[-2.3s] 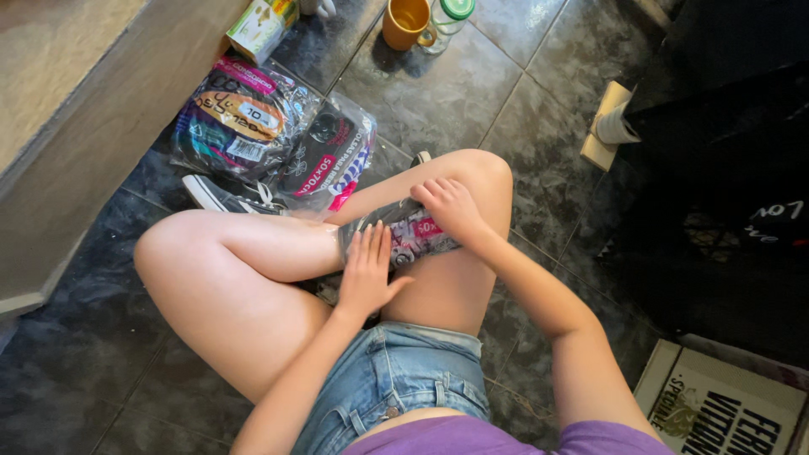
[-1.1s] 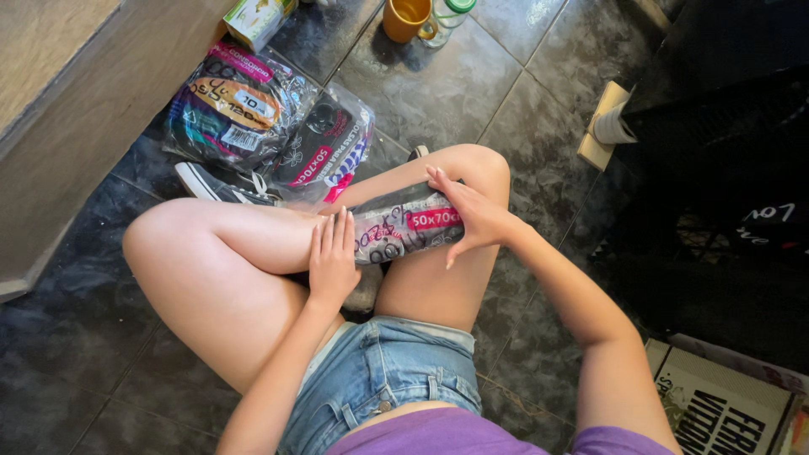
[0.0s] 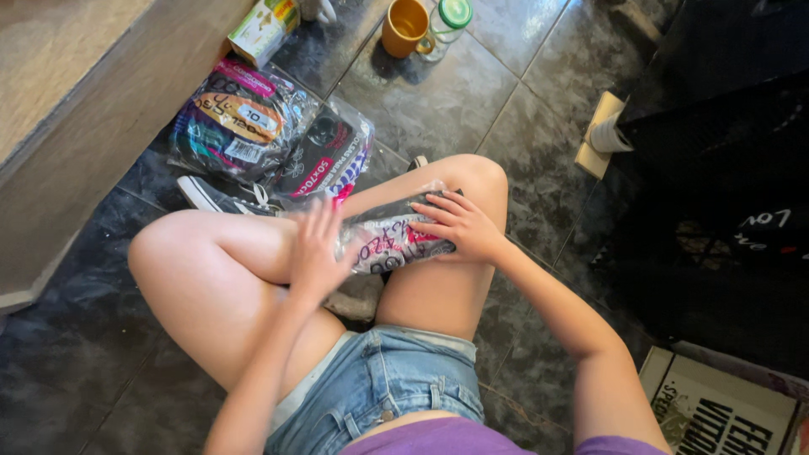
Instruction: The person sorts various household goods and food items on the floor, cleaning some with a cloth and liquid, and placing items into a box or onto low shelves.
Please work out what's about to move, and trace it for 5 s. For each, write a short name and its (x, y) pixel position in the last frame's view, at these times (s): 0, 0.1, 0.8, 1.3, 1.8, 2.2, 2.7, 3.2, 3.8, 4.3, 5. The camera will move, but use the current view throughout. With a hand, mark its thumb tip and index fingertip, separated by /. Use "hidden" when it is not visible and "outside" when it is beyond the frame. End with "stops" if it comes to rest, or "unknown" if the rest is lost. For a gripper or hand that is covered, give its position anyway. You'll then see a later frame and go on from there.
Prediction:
clear Rino wrapper with handwritten prices: (396, 236) (393, 237) (390, 232) (387, 234) (398, 240) (426, 266) (412, 280) (402, 268) (433, 309) (411, 296) (428, 267)
folded black trash bags: (394, 217) (391, 218) (399, 210) (398, 212) (428, 210) (440, 243) (420, 242) (420, 242) (420, 242) (412, 238) (390, 282)
clear and pink Rino trash bag package: (327, 154) (327, 154) (348, 149) (330, 144) (358, 176) (371, 208) (335, 178) stops
left hand: (361, 252)/(341, 214) (354, 229)/(331, 200) (316, 173)/(317, 162) (310, 200)/(289, 142) (347, 247)/(365, 235) (410, 301)/(417, 296) (370, 270)/(364, 252) (373, 310)/(375, 291) (410, 281)/(408, 280) (366, 261)/(358, 240) (346, 278)/(330, 250)
right hand: (430, 268)/(413, 233) (431, 268)/(413, 233) (428, 266)/(413, 229) (426, 263)/(413, 229) (433, 264)/(417, 247) (439, 303)/(431, 298) (464, 289)/(459, 293) (463, 242)/(465, 226) (466, 291)/(454, 285) (400, 265)/(378, 257) (419, 280)/(396, 246)

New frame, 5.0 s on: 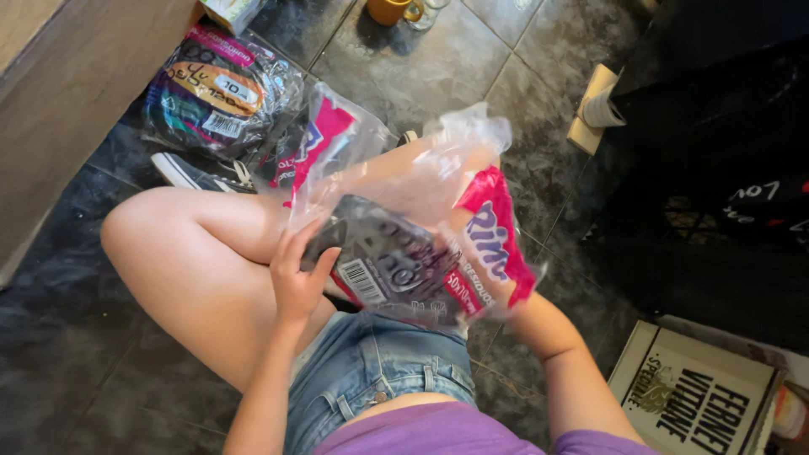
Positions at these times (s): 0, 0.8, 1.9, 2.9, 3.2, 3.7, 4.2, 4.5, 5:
clear Rino wrapper with handwritten prices: (423, 240) hidden (72, 275) stops
folded black trash bags: (386, 253) (423, 236) (383, 228) (343, 186) (319, 176) (274, 183) (274, 176) (282, 164) (322, 151)
clear and pink Rino trash bag package: (316, 149) (316, 149) (306, 135) (355, 164) (372, 177) (332, 173) (358, 187) (376, 183) (341, 158)
right hand: (414, 255)/(390, 221) (445, 215)/(435, 205) (379, 206)/(366, 141) (379, 202)/(371, 188) (328, 203)/(324, 185) (283, 208)/(274, 177) (310, 203)/(279, 156) (305, 183)/(295, 125) (380, 151)/(389, 146)

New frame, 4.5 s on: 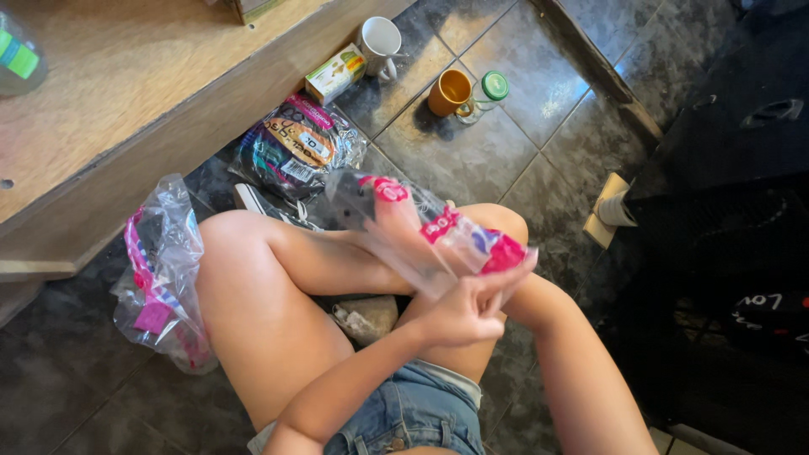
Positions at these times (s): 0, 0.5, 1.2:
folded black trash bags: (358, 209) (386, 205) (385, 215)
clear and pink Rino trash bag package: (427, 236) (402, 212) (430, 225)
left hand: (500, 333)/(533, 268) (378, 211)/(393, 136) (386, 258)/(370, 195)
right hand: (357, 231)/(362, 182) (427, 214)/(434, 210) (471, 269)/(486, 268)

